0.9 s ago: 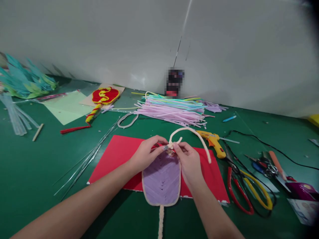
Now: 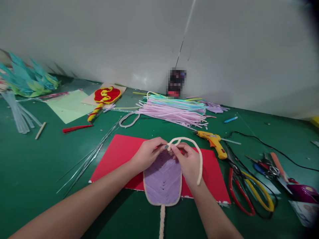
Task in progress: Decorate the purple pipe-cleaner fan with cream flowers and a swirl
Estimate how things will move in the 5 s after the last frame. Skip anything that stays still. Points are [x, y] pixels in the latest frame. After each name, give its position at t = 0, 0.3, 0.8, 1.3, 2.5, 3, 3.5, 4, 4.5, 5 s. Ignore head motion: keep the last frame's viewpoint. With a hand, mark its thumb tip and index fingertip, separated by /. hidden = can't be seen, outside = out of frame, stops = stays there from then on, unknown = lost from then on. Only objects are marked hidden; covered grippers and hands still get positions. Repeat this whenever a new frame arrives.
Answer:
cream pipe cleaner with flower end: [186, 139] [187, 138] [186, 139] [186, 141] [187, 140] [188, 142] [189, 140] [187, 139] [184, 160] [165, 171]
left hand: [165, 146]/[169, 148] [166, 147]/[169, 150] [167, 145]/[168, 146] [168, 147]/[169, 149] [169, 152]/[170, 148] [169, 147]/[169, 150] [171, 149]/[172, 150] [168, 147]/[166, 152] [164, 154]/[162, 156] [169, 148]/[164, 151]
right hand: [172, 146]/[171, 148] [173, 146]/[172, 148] [173, 145]/[171, 148] [173, 145]/[173, 147] [174, 144]/[171, 145] [172, 145]/[170, 148] [176, 143]/[174, 144] [195, 137]/[180, 139] [191, 139]/[183, 146] [170, 155]/[168, 156]

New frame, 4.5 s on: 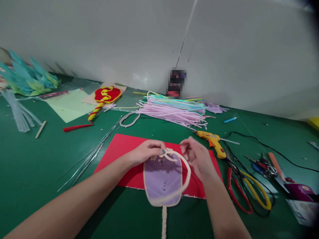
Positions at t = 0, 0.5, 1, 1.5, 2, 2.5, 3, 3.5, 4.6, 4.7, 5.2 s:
cream pipe cleaner with flower end: [184, 159] [166, 170] [171, 170] [170, 171] [170, 171] [168, 171] [169, 173] [170, 173] [160, 160] [160, 159] [163, 155]
left hand: [165, 153]/[163, 155] [169, 147]/[165, 150] [166, 141]/[166, 150] [169, 148]/[168, 152] [170, 148]/[168, 151] [170, 147]/[167, 151] [170, 149]/[167, 152] [170, 150]/[168, 153] [169, 147]/[166, 150] [169, 147]/[166, 151] [162, 139]/[164, 135]
right hand: [191, 139]/[183, 145] [170, 154]/[169, 155] [171, 150]/[171, 151] [172, 150]/[171, 151] [173, 148]/[171, 150] [173, 149]/[171, 151] [172, 150]/[170, 152] [172, 150]/[170, 154] [173, 147]/[173, 146] [173, 147]/[173, 146] [178, 144]/[178, 147]

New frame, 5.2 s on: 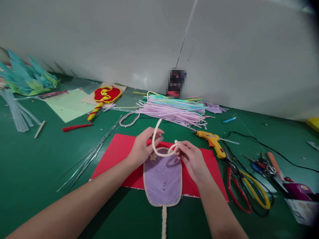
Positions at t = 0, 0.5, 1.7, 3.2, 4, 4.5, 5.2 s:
cream pipe cleaner with flower end: [162, 155] [164, 162] [157, 167] [156, 166] [158, 162] [158, 161] [158, 165]
left hand: [161, 139]/[163, 135] [167, 152]/[172, 152] [171, 150]/[170, 150] [173, 150]/[167, 148] [171, 147]/[167, 146] [169, 146]/[167, 147] [169, 149]/[169, 153]
right hand: [177, 143]/[177, 147] [174, 147]/[175, 149] [172, 148]/[172, 148] [170, 149]/[170, 149] [171, 147]/[172, 148] [174, 146]/[173, 148] [173, 146]/[174, 149]

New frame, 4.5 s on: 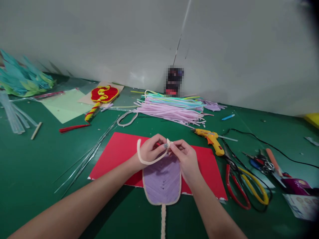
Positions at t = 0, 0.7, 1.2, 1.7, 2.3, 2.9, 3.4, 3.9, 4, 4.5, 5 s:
left hand: [167, 144]/[165, 146] [167, 147]/[167, 152] [168, 148]/[167, 153] [165, 144]/[163, 147] [166, 146]/[166, 147] [166, 145]/[164, 148] [165, 145]/[164, 146] stops

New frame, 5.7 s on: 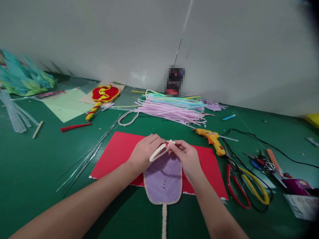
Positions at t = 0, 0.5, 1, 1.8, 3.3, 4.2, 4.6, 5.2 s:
cream pipe cleaner with flower end: [159, 155] [161, 160] [164, 173] [174, 192] [164, 184] [160, 167] [160, 167] [158, 162]
left hand: [167, 147]/[165, 147] [167, 149]/[169, 150] [170, 153]/[170, 154] [170, 161]/[176, 167] [170, 157]/[172, 159] [168, 152]/[168, 150] [168, 152]/[171, 152] [165, 150]/[168, 151]
right hand: [171, 144]/[171, 145] [174, 147]/[174, 148] [175, 154]/[174, 154] [178, 162]/[176, 163] [176, 158]/[177, 157] [175, 152]/[175, 153] [173, 151]/[174, 153] [173, 152]/[171, 151]

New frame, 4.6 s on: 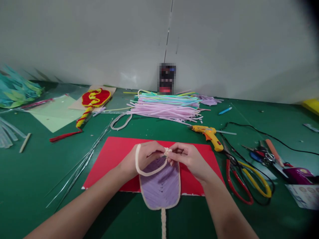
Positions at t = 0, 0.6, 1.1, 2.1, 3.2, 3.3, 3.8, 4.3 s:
cream pipe cleaner with flower end: [155, 171] [152, 166] [152, 166] [152, 164] [154, 166] [153, 168] stops
left hand: [162, 154]/[166, 154] [160, 152]/[163, 152] [161, 151]/[164, 152] [160, 147]/[161, 150] [162, 148]/[163, 150] [162, 149]/[163, 151] stops
right hand: [166, 153]/[168, 155] [167, 154]/[166, 153] [168, 153]/[166, 153] [169, 144]/[165, 148] [166, 149]/[164, 148] [165, 150]/[165, 150] stops

